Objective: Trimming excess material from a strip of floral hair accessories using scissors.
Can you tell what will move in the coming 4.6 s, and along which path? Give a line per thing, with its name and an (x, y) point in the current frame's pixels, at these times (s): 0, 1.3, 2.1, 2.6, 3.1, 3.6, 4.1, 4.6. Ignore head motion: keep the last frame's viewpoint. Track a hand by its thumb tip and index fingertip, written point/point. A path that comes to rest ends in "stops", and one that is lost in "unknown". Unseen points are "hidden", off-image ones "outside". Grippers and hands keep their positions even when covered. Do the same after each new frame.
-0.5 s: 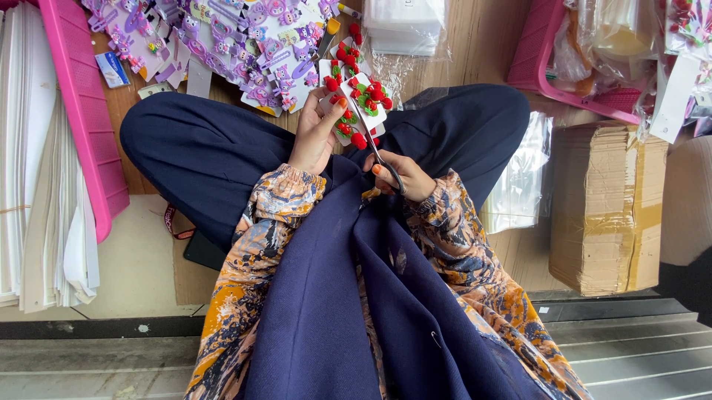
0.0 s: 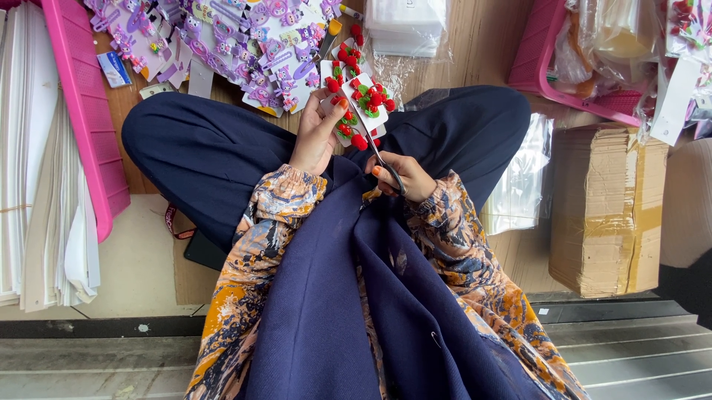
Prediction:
metal scissors with black handles: (373, 148) (373, 149) (373, 148) (382, 143) (475, 86) (455, 54) (456, 69) (456, 69)
white card of red floral hair clips: (344, 116) (348, 124) (350, 125) (307, 112) (324, 84) (326, 85) (365, 115) (371, 103)
left hand: (345, 101)/(336, 90) (353, 108)/(344, 95) (359, 112)/(347, 102) (312, 91)/(293, 91) (342, 97)/(293, 63) (310, 95)/(302, 68) (356, 110)/(361, 102) (351, 104)/(350, 87)
right hand: (368, 169)/(368, 174) (367, 167)/(367, 172) (366, 162)/(368, 173) (369, 153)/(367, 153) (465, 86)/(472, 97) (466, 63)/(467, 42) (369, 114)/(370, 108) (377, 112)/(381, 105)

